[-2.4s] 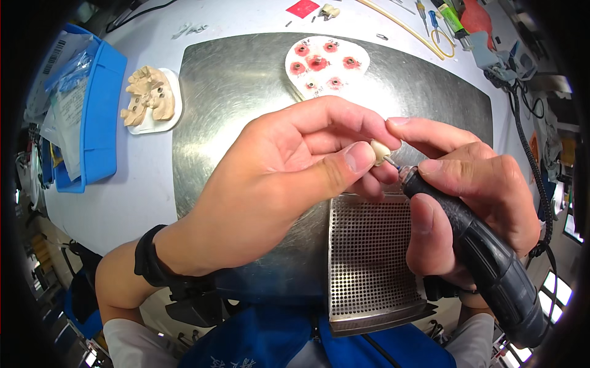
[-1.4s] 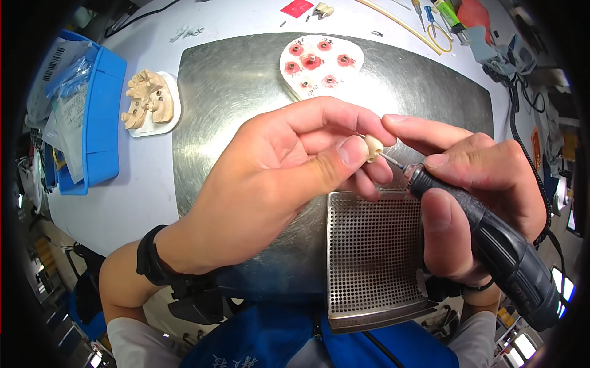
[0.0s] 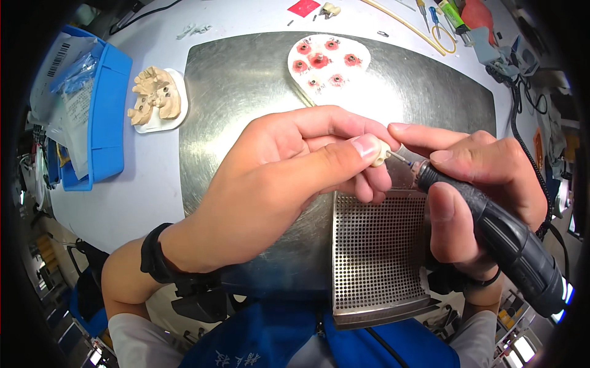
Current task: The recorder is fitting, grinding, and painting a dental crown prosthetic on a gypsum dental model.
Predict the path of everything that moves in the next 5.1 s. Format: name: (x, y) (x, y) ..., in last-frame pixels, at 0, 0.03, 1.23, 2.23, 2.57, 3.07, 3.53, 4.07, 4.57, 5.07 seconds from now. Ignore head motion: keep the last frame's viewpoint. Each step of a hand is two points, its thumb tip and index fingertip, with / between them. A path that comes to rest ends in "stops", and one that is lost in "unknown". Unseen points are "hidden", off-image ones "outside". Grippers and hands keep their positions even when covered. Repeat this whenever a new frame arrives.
ivory dental crown: (380, 153) (380, 153) (382, 157) (376, 154) hidden hidden hidden (313, 18) (339, 35) (331, 27)
black rotary grinding handpiece: (494, 230) (496, 230) (480, 245) (502, 235) (477, 164) (479, 148) stops
left hand: (369, 136)/(391, 142) (368, 136)/(391, 143) (369, 158)/(385, 139) (369, 155)/(387, 140) (273, 125)/(285, 109) (272, 119)/(272, 106) (346, 25)/(344, 15) (347, 72)/(312, 12) (337, 114)/(312, 32) (336, 122)/(320, 18)
right hand: (429, 187)/(445, 159) (434, 186)/(449, 158) (413, 195)/(438, 173) (450, 202)/(458, 169) (466, 122)/(459, 101) (500, 170)/(501, 131) (497, 178)/(500, 122) (355, 42)/(346, 29) (375, 48)/(362, 36) (378, 40)/(356, 32)

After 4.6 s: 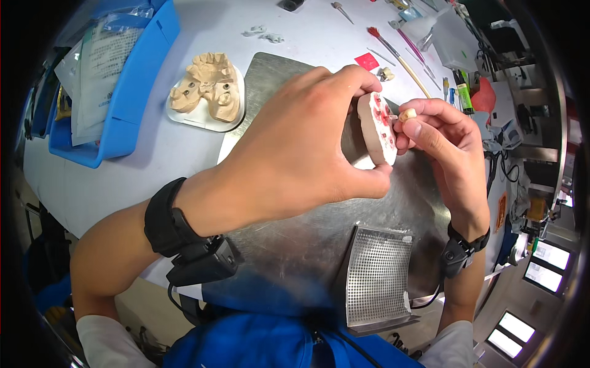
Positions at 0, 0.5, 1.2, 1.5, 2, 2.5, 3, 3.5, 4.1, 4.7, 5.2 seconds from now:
ivory dental crown: (407, 115) (408, 110) (407, 120) (405, 124) (411, 120) (395, 128) (399, 131) (415, 121) (415, 134) stops
white gypsum block with red sockets: (378, 129) (384, 126) (391, 132) (389, 134) (389, 139) (369, 141) (373, 143) (371, 151) (381, 132) (373, 141) (366, 165)
small blue screwdriver: (455, 98) (455, 98) (455, 98) (455, 98) (455, 98) (455, 98) (455, 98) (455, 98) (455, 98) (451, 93) (478, 112)
left hand: (372, 167)/(374, 92) (375, 175)/(391, 89) (372, 181)/(399, 87) (375, 186)/(392, 93) (363, 58)/(397, 125) (351, 85)/(410, 157) (355, 89)/(407, 160) (369, 94)/(386, 151) (372, 151)/(382, 121) (366, 149)/(369, 137) (357, 153)/(374, 140)
right hand: (415, 125)/(406, 109) (422, 120)/(405, 105) (413, 134)/(402, 116) (415, 130)/(399, 122) (439, 116)/(418, 121) (428, 124)/(395, 116) (420, 133)/(392, 120) (418, 129)/(415, 122) (470, 122)/(466, 118) (455, 104)/(454, 101) (456, 137)/(457, 72)

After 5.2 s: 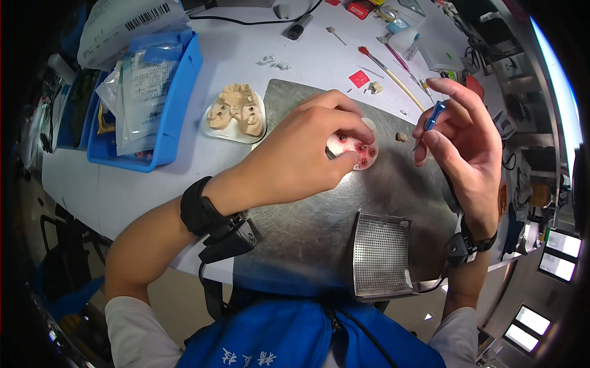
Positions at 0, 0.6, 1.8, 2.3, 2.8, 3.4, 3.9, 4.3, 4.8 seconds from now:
small blue screwdriver: (433, 117) (387, 134) (383, 144) (382, 144) (379, 149) (376, 154) (393, 148) (406, 144) (424, 129)
left hand: (357, 155)/(370, 144) (361, 150)/(367, 142) (369, 153)/(368, 144) (368, 154)/(371, 146) (369, 167)/(365, 151) (358, 167)/(359, 153) (373, 159)/(371, 149) (371, 146)/(376, 136) (342, 116)/(344, 108)
right hand: (431, 136)/(429, 84) (393, 144)/(389, 120) (393, 155)/(403, 145) (378, 153)/(399, 140) (384, 161)/(391, 149) (371, 167)/(394, 160) (396, 154)/(410, 156) (411, 150)/(417, 144) (426, 135)/(429, 128)

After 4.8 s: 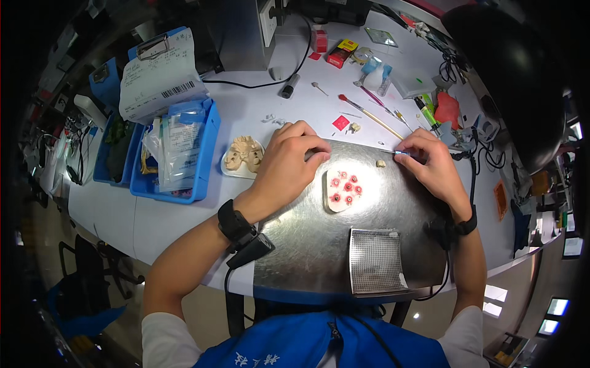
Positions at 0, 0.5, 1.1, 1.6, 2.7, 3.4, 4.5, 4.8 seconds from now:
ivory dental crown: (381, 164) (381, 164) (381, 172) (382, 179) (378, 187) (379, 189) hidden hidden
tiny dark metal screw: hidden hidden hidden (399, 180) (384, 190) (384, 188) hidden hidden
left hand: (327, 156)/(328, 149) (314, 129)/(323, 120) (381, 165)/(382, 152) (378, 177)/(385, 175) (374, 188)/(377, 177) (372, 182)/(380, 178) (342, 185)/(348, 174) (345, 185)/(350, 176)
right hand: (402, 157)/(405, 150) (389, 143)/(389, 137) (406, 162)/(405, 157) (408, 186)/(410, 171) (394, 196)/(401, 179) (391, 197)/(389, 189) (388, 184)/(382, 172) (387, 184)/(381, 173)

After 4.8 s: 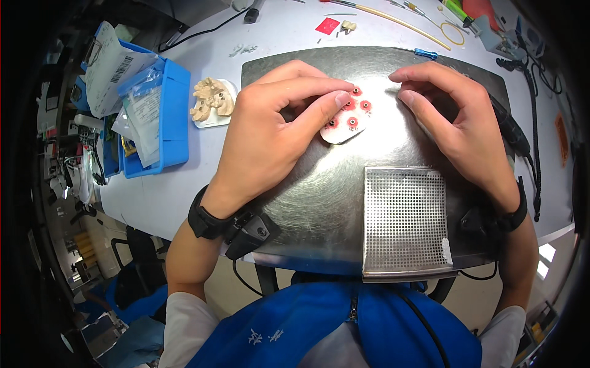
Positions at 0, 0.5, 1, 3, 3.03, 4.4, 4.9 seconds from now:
left hand: (343, 103)/(352, 89) (342, 106)/(354, 90) (349, 110)/(357, 91) (307, 33)/(302, 30) (310, 31)/(305, 27) (343, 22)/(342, 19) outside
right hand: (415, 96)/(403, 80) (414, 98)/(400, 78) (413, 100)/(400, 82) (403, 108)/(398, 91) (403, 107)/(399, 91) (404, 109)/(401, 102) (402, 89)/(393, 75)

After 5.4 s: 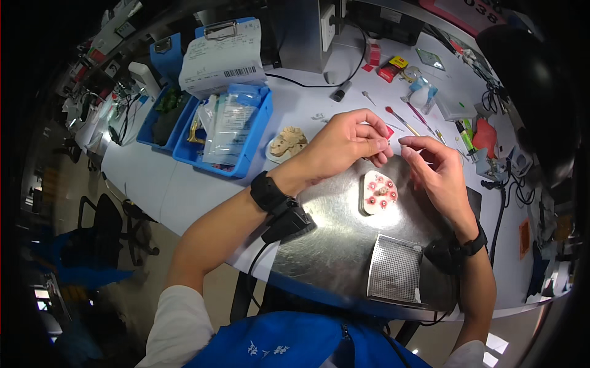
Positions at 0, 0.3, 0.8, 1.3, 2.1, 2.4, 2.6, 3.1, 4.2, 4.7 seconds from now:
small blue screwdriver: hidden hidden hidden hidden hidden (432, 171) (438, 173) (437, 169) (432, 183) hidden
tiny gray metal screw: hidden (398, 159) (404, 172) (395, 187) hidden hidden hidden hidden hidden hidden
left hand: (389, 145)/(389, 140) (396, 154)/(391, 150) (399, 172)/(394, 167) (382, 193)/(386, 183) (383, 189)/(384, 179) (387, 192)/(390, 182) (383, 194)/(395, 187) (388, 197)/(397, 193) (400, 204)/(407, 205) (401, 197)/(403, 194)
right hand: (409, 157)/(406, 147) (405, 163)/(398, 156) (412, 177)/(409, 170) (404, 188)/(403, 182) (401, 187)/(399, 180) (441, 176)/(440, 167) (452, 188)/(457, 176) (442, 173)/(445, 165) (434, 186)/(434, 176) unknown

